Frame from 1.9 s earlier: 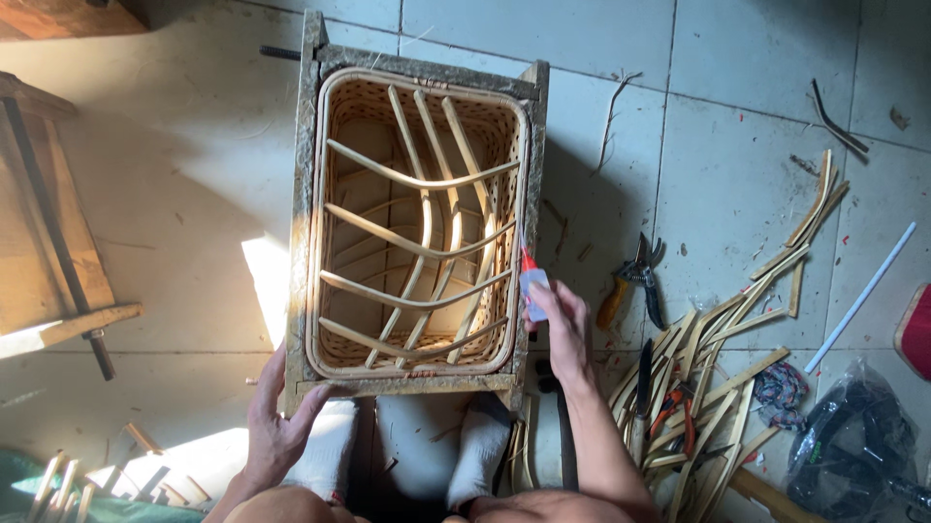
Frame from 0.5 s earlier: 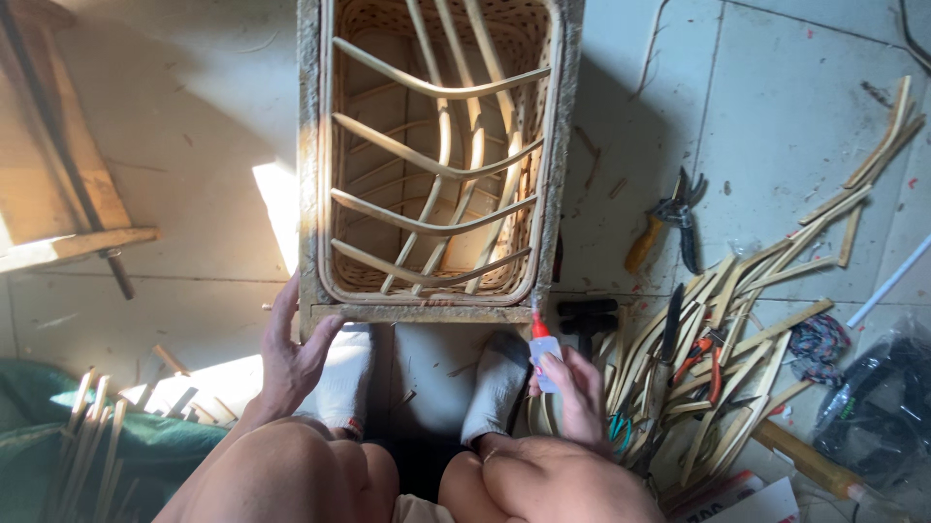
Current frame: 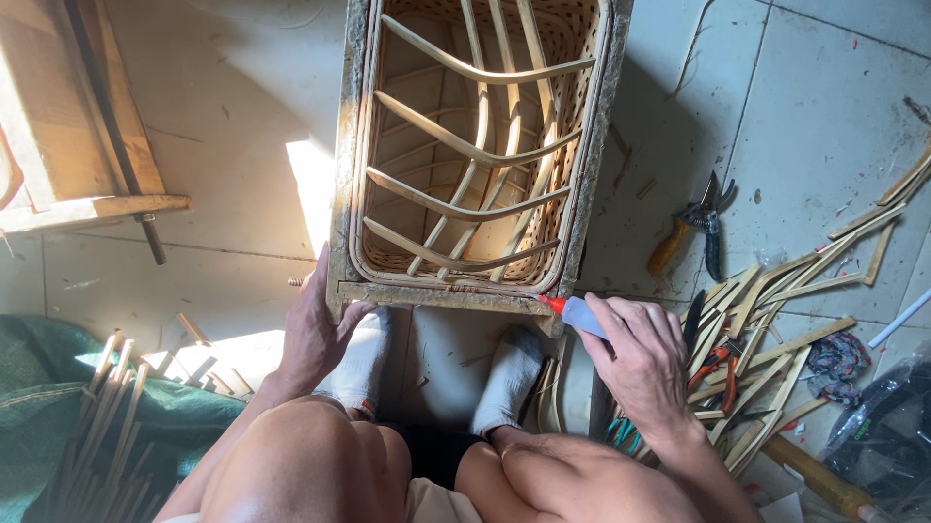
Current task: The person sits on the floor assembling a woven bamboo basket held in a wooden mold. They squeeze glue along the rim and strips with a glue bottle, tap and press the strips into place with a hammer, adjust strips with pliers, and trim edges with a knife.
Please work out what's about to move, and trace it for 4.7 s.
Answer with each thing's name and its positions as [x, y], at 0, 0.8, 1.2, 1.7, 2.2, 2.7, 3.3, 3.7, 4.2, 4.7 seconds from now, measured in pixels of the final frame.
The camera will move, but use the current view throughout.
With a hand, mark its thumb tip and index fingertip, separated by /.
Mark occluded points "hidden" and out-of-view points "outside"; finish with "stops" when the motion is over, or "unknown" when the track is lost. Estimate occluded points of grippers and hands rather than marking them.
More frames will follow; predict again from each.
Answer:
small glue bottle with red nozzle: [579, 314] [553, 310] [532, 300] [504, 289] [472, 281] [463, 254] [387, 175] [408, 109] [394, 80] [390, 37]
left hand: [372, 305]/[328, 243] [380, 303]/[330, 241] [388, 298]/[334, 237] [385, 288]/[343, 229] [388, 286]/[346, 228] [380, 277]/[354, 228] [365, 245]/[364, 216] stops
right hand: [583, 332]/[591, 295] [563, 324]/[564, 292] [540, 311]/[538, 283] [511, 302]/[508, 271] [479, 297]/[475, 261] [473, 264]/[469, 232] [405, 165]/[379, 146] [426, 94]/[398, 79] [400, 58]/[386, 57] [407, 13]/[389, 10]

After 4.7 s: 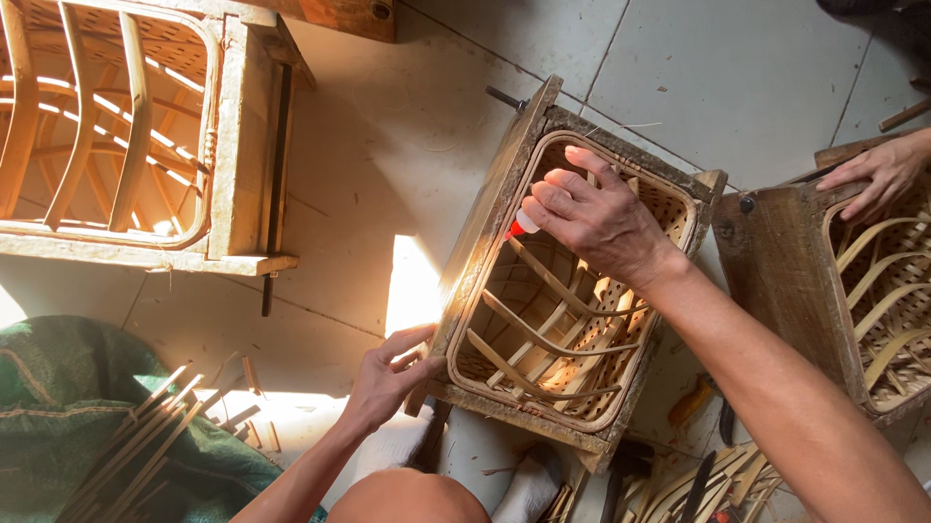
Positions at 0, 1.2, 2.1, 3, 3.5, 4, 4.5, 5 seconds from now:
small glue bottle with red nozzle: [528, 219] [565, 134] [621, 158] [661, 193] [687, 210] [706, 223] [675, 309] [672, 326]
left hand: [437, 360]/[435, 329] [428, 364]/[430, 334] [427, 363]/[428, 333] [417, 368]/[413, 334] [413, 369]/[410, 335] [409, 369]/[405, 334] [414, 412]/[397, 343] [415, 412]/[399, 339]
right hand: [547, 208]/[534, 203] [576, 123]/[566, 119] [632, 169]/[636, 147] [672, 204]/[679, 185] [693, 218]/[700, 204] [714, 234]/[723, 213] [688, 305]/[656, 307] [686, 321]/[653, 324]

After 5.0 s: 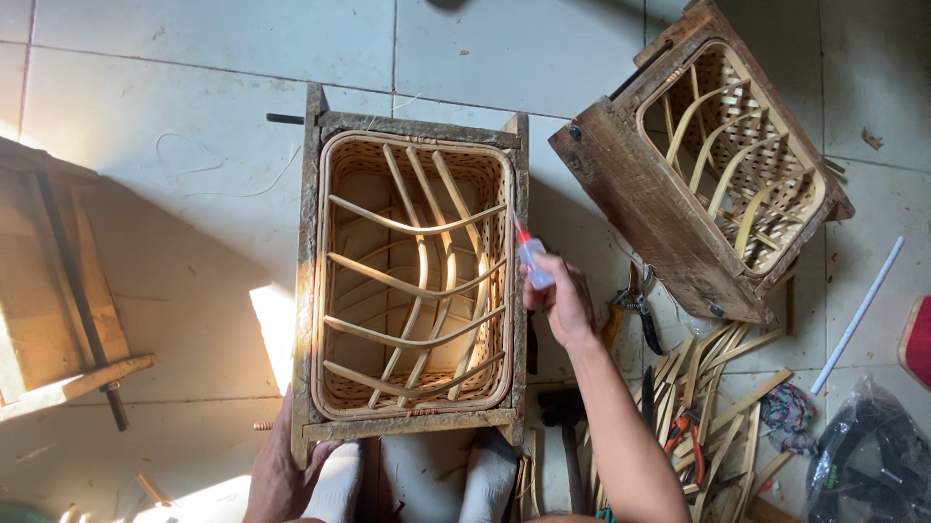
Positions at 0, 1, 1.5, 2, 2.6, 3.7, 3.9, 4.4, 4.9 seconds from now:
small glue bottle with red nozzle: [534, 260] [535, 361] [526, 389] [545, 449] [536, 424] [523, 425] [524, 423] [539, 396] [526, 236]
right hand: [540, 250]/[521, 265] [543, 354]/[525, 362] [533, 381]/[518, 391] [536, 465]/[551, 431] [546, 438]/[543, 404] [528, 421]/[517, 428] [528, 421]/[519, 431] [542, 406]/[531, 397] [530, 227]/[519, 237]

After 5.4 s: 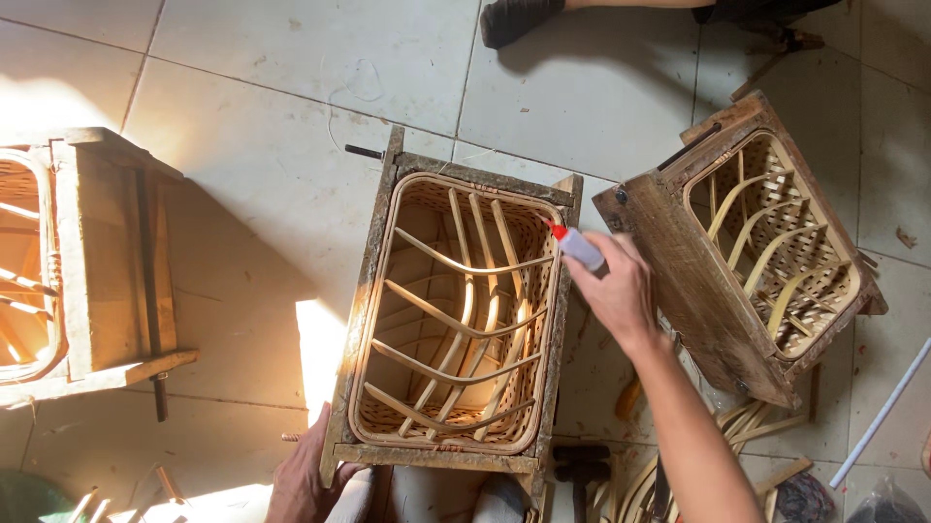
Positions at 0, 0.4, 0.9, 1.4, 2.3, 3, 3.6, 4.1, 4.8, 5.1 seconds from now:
small glue bottle with red nozzle: [579, 247] [557, 209] [533, 196] [542, 203] [615, 349] [599, 349] stops
gray wooden mold with woven basket and seven braces: [455, 312] [455, 312] [455, 312] [455, 312] [455, 312] [475, 309] [465, 316] [348, 252] [290, 257] [135, 265]
light wooden mold with woven basket and wide braces: [65, 269] [65, 269] [65, 269] [65, 269] outside [47, 199] [148, 37] stops
left hand: [371, 463]/[328, 393] [375, 465]/[330, 393] [379, 457]/[335, 396] [378, 451]/[332, 385] outside outside [378, 367]/[350, 276] [236, 424]/[228, 406] [124, 355]/[166, 344] outside
right hand: [567, 262]/[582, 243] [560, 221]/[566, 197] [536, 209]/[541, 187] [537, 215]/[554, 189] [599, 347]/[624, 338] [594, 401]/[575, 399] [565, 401]/[548, 402] [412, 396]/[408, 368] [446, 310]/[456, 279] [321, 361]/[337, 311]

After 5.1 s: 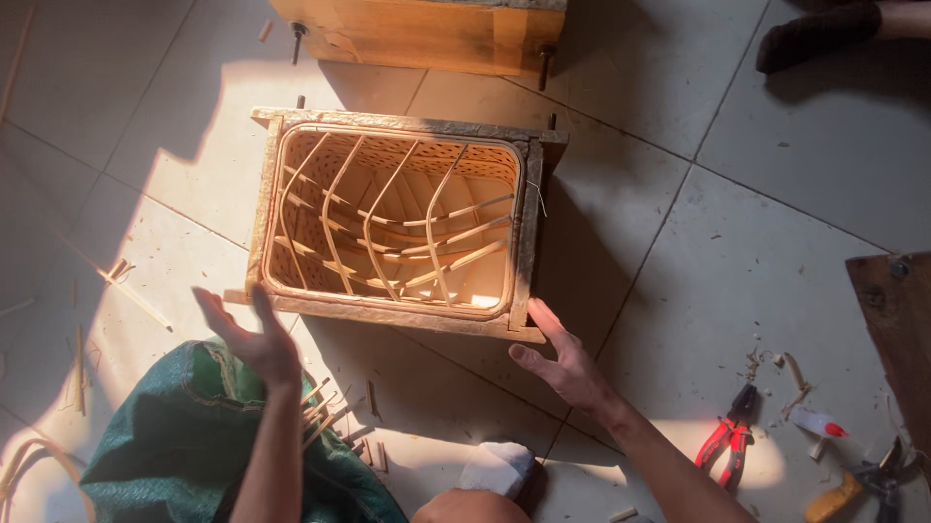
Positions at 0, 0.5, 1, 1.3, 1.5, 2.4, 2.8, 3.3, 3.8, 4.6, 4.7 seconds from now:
gray wooden mold with woven basket and seven braces: [397, 221] [358, 203] [391, 167] [380, 167] [387, 165] [475, 223] stops
dark brown wooden mold with woven basket: [898, 341] [898, 341] outside outside outside [900, 469] [738, 403] [710, 389] [696, 388] stops
dark-headed hammer: hidden hidden outside outside outside outside outside outside outside [885, 404] [904, 383]
left hand: [255, 276]/[184, 278] [399, 265]/[423, 296] [321, 204]/[330, 188] [316, 199]/[303, 181] [326, 199]/[316, 172] [569, 401]/[609, 350] [541, 471]/[546, 420] [542, 479]/[567, 438] [538, 497]/[556, 463] [538, 400]/[528, 366] [533, 401]/[524, 369]
right hand: [517, 350]/[531, 306] [589, 343]/[587, 317] outside outside [877, 287]/[882, 318] [600, 477]/[626, 468] outside outside outside [877, 428]/[860, 430] [893, 405]/[875, 410]

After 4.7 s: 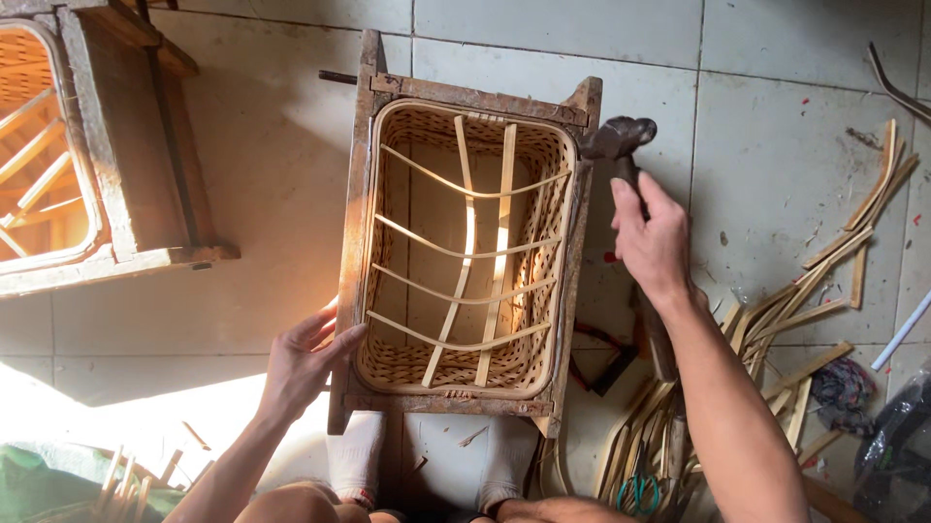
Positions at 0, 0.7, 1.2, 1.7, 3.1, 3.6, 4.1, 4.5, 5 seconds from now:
dark brown wooden mold with woven basket: [468, 250] [468, 250] [468, 250] [468, 250] [468, 250] [466, 251] [441, 244] [449, 243] [483, 237]
dark-headed hammer: [623, 160] [508, 98] [394, 100] [417, 72] [566, 435] [625, 421] [586, 436] stops
red-handled pliers: [594, 352] [594, 352] [594, 352] [594, 352] [594, 352] [594, 352] [594, 352] [593, 344] [626, 341]
left hand: [353, 335]/[345, 309] [365, 311]/[358, 291] [376, 288]/[365, 253] [382, 283]/[365, 252] [406, 410]/[416, 370] [360, 382]/[341, 340] [339, 369]/[332, 339] [349, 362]/[325, 334] [355, 354]/[356, 317]
right hand: [616, 183]/[612, 194] [511, 118]/[512, 134] [399, 118]/[416, 140] [421, 94]/[427, 108] [583, 461]/[584, 437] [611, 437]/[621, 424] [571, 448]/[588, 432] [568, 355]/[597, 322] [611, 346]/[609, 348]

